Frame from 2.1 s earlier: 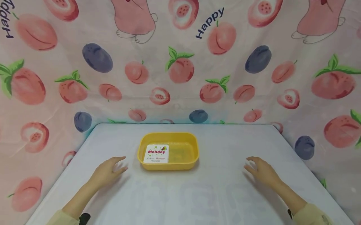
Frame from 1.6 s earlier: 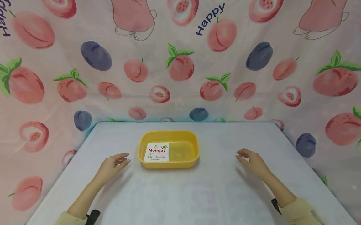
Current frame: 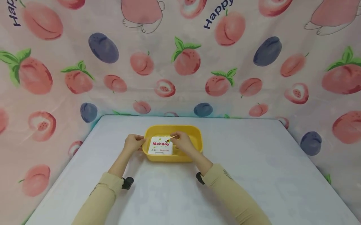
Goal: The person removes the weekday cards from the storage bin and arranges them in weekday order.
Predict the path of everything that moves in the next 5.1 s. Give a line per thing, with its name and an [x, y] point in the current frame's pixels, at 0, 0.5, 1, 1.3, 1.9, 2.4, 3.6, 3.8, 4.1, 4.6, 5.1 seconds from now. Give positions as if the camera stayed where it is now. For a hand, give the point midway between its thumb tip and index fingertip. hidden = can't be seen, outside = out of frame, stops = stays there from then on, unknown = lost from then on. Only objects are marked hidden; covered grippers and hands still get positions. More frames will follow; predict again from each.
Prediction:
white Monday card: [161, 146] [161, 146] [160, 146] [160, 146] [159, 145] [161, 145] [171, 132] [178, 132] [189, 129] [205, 127] [217, 129]
right hand: [172, 137] [173, 140] [174, 139] [173, 141] [171, 139] [174, 138] [184, 129] [190, 128] [201, 126] [216, 123] [228, 126]

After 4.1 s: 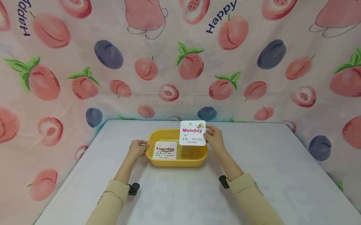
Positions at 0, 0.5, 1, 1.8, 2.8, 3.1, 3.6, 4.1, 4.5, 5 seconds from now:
white Monday card: [192, 133] [209, 131] [222, 133] [224, 139] [216, 140] stops
right hand: [205, 130] [220, 127] [233, 130] [232, 134] [222, 139] [223, 139] [225, 137] unknown

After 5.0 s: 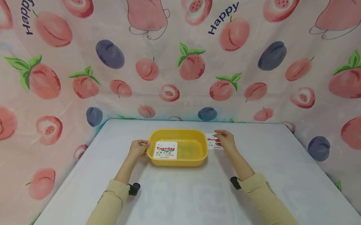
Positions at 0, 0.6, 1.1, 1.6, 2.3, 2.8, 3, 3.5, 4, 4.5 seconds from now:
white Tuesday card: [165, 151] [165, 151] [165, 151] [166, 150] [165, 149] [164, 149] [164, 148] [165, 147] [165, 144] [165, 143]
right hand: [216, 133] [188, 139] [177, 146] [182, 146] [176, 145] [175, 145] [176, 145] [178, 142] stops

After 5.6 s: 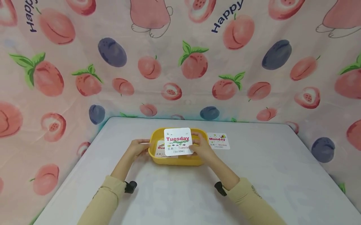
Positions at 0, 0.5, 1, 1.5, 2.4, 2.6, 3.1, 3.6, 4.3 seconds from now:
white Tuesday card: [178, 142] [194, 145] [211, 145] [227, 153] [248, 146] [247, 144] [243, 142] stops
right hand: [190, 139] [206, 143] [223, 144] [238, 152] [256, 146] [255, 144] [250, 142] [249, 146] [250, 147]

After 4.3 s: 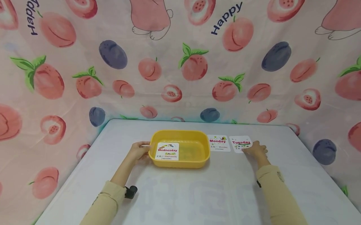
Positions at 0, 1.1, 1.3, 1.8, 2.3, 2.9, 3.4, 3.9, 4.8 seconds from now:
right hand: [250, 148] [254, 147] [252, 146] [241, 143] [220, 140] [194, 141] [182, 147] [180, 148] [176, 146]

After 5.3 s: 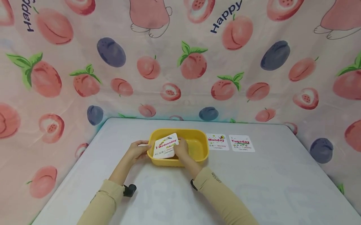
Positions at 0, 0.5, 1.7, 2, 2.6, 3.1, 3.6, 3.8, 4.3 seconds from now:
white Wednesday card: [167, 145] [169, 144] [168, 137] [174, 137] [189, 139] [206, 143] [220, 144] [228, 144] [244, 143]
right hand: [178, 142] [180, 141] [180, 136] [185, 134] [201, 136] [219, 140] [233, 142] [239, 142] [255, 141]

